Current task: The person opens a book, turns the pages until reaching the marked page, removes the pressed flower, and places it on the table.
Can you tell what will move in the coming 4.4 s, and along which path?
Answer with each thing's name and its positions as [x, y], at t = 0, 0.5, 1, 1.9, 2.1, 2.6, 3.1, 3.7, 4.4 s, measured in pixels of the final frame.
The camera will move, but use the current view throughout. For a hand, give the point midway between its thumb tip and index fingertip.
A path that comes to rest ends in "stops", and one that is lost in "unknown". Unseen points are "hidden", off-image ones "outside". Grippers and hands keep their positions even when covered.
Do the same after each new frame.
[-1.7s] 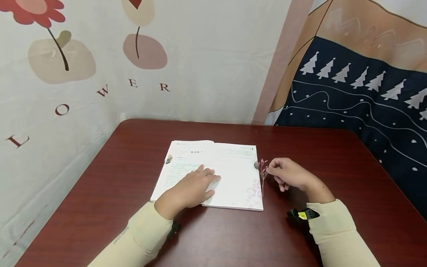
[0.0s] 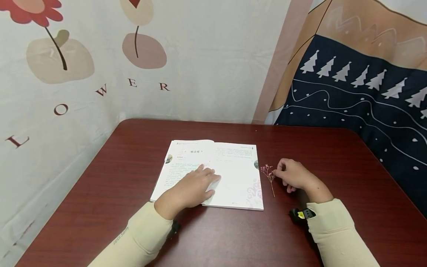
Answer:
left hand: [211, 184] [211, 184] [211, 185] [199, 194] [196, 193] [180, 193] [163, 191] [157, 179] [170, 168]
right hand: [271, 173] [266, 175] [257, 189] [257, 197] stops

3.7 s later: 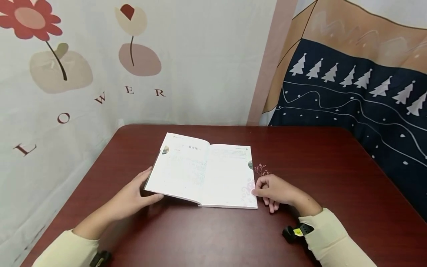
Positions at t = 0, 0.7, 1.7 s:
left hand: [154, 180] [165, 169] [189, 163]

